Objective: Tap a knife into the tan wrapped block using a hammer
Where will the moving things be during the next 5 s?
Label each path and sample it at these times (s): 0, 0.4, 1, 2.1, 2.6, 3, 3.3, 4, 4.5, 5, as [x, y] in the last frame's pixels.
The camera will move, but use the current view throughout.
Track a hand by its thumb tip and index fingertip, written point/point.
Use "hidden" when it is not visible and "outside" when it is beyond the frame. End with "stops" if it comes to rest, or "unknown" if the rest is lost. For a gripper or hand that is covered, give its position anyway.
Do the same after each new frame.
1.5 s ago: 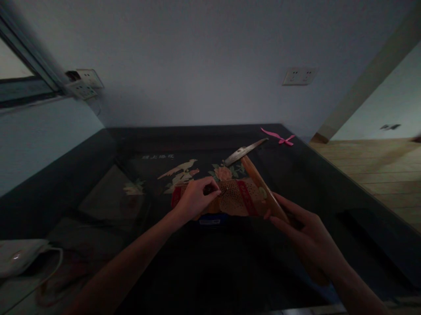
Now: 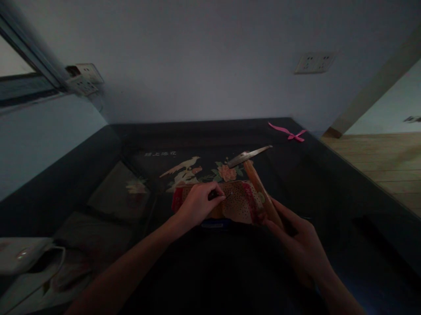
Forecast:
wooden-handled hammer: [264, 194] [264, 195] [269, 197] [282, 198] [266, 211] [264, 210] [261, 207] [259, 210] [260, 209] [255, 207]
left hand: [223, 197]/[222, 200] [224, 197]/[224, 198] [222, 197]/[224, 198] [217, 198]/[217, 191] [219, 196]/[220, 195] [219, 197]/[219, 194] [214, 197]/[213, 193] [216, 197]/[217, 193] [216, 198]/[215, 198] [212, 197]/[211, 194]
right hand: [266, 219]/[265, 198] [268, 220]/[265, 198] [271, 225]/[268, 201] [299, 249]/[290, 212] [297, 258]/[273, 222] [296, 258]/[271, 220] [290, 255]/[267, 218] [291, 257]/[266, 220] [290, 257]/[265, 219] [286, 256]/[262, 217]

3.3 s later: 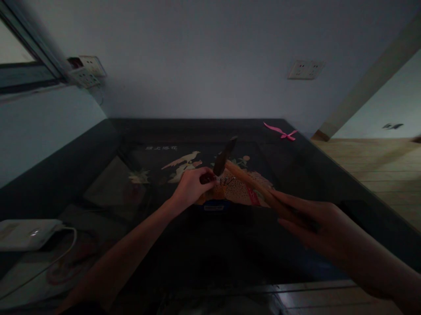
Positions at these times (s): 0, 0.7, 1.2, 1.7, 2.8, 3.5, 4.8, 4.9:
wooden-handled hammer: [258, 186] [256, 189] [257, 187] [253, 186] [253, 192] [255, 188] [250, 190] [247, 194]
right hand: [281, 220]/[263, 194] [281, 222]/[262, 196] [280, 221]/[261, 195] [277, 220]/[258, 193] [277, 225]/[256, 199] [278, 222]/[260, 194] [273, 221]/[253, 196] [273, 224]/[252, 199]

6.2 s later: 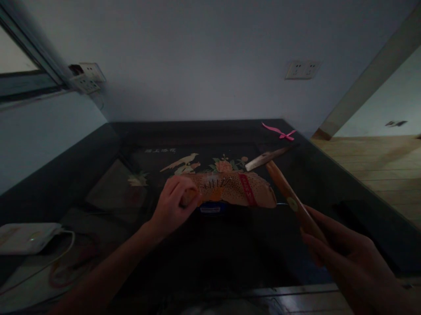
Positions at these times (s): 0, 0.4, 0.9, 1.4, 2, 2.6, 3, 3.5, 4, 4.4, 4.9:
wooden-handled hammer: [289, 193] [294, 197] [292, 201] [291, 201] [286, 198] [285, 197] [278, 192] [238, 190] [234, 193] [238, 191] [236, 195]
left hand: [199, 197]/[200, 195] [210, 225]/[218, 220] [208, 221]/[213, 218] [210, 220]/[213, 223] [223, 232]/[228, 231] [198, 178]/[198, 179] [201, 181]/[200, 180] [201, 185]/[202, 184] [202, 186]/[202, 185] [202, 187]/[201, 188] [203, 188]/[201, 189]
right hand: [301, 233]/[297, 208] [305, 239]/[302, 215] [303, 239]/[299, 216] [301, 239]/[297, 216] [295, 237]/[293, 214] [293, 236]/[291, 212] [288, 232]/[285, 206] [260, 224]/[244, 197] [259, 225]/[239, 198] [261, 222]/[241, 197] [263, 224]/[241, 200]

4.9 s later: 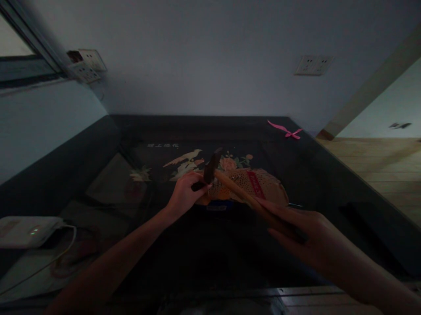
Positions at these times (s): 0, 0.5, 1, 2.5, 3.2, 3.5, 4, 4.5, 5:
wooden-handled hammer: [247, 194] [247, 194] [254, 189] [250, 195] [283, 198] [301, 202] [309, 208] [311, 208] [314, 209]
left hand: [209, 185]/[207, 186] [209, 186]/[208, 185] [209, 183]/[210, 185] [209, 184]/[210, 185] [210, 185]/[208, 179] [232, 228]/[234, 225] [221, 221]/[222, 223] [242, 239]/[246, 239] [248, 174]/[251, 174]
right hand: [277, 226]/[253, 199] [276, 227]/[254, 201] [282, 226]/[260, 199] [275, 227]/[255, 202] [291, 237]/[286, 213] [307, 242]/[302, 219] [318, 251]/[315, 226] stops

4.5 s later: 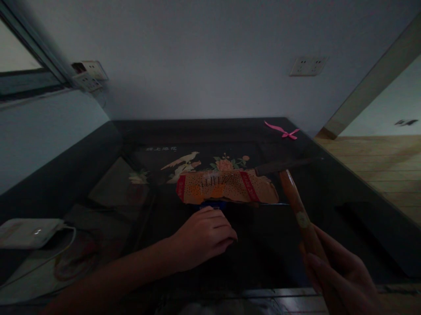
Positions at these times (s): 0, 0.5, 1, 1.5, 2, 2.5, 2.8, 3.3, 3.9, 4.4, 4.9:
wooden-handled hammer: [299, 207] [301, 209] [294, 204] [291, 202] [273, 194] [273, 193] [272, 193] [272, 193] [270, 193] [266, 194] [270, 192]
small metal nail: hidden [243, 176] [233, 175] [232, 177] [231, 180] [231, 179] [230, 179] stops
left hand: [231, 239]/[234, 239] [239, 175]/[241, 175] [231, 176]/[232, 176] [231, 177]/[231, 177] [228, 179]/[232, 176] [228, 179]/[232, 178] [228, 179]/[232, 177] [223, 179]/[227, 178] stops
right hand: [302, 248]/[302, 224] [304, 248]/[304, 225] [297, 242]/[295, 219] [296, 241]/[292, 216] [297, 233]/[281, 202] [295, 231]/[278, 201] [296, 231]/[278, 201] [296, 231]/[279, 201] [294, 231]/[276, 202] [294, 229]/[274, 201] [296, 228]/[276, 199]

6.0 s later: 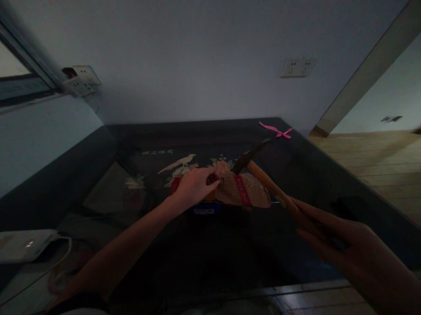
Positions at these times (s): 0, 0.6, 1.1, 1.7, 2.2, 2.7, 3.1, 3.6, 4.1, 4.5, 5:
wooden-handled hammer: [278, 191] [266, 192] [266, 193] [266, 195] [267, 195] [269, 194] [274, 194] stops
left hand: [217, 182]/[216, 182] [215, 182]/[215, 181] [214, 181]/[215, 180] [213, 182]/[213, 181] [215, 184]/[215, 183] [215, 185]/[217, 183] [220, 181]/[224, 178] [220, 182]/[222, 181] [217, 181]/[218, 180] stops
right hand: [298, 230]/[284, 200] [286, 228]/[274, 201] [285, 230]/[273, 203] [286, 233]/[272, 204] [287, 233]/[273, 205] [288, 234]/[275, 204] [292, 233]/[281, 204] stops

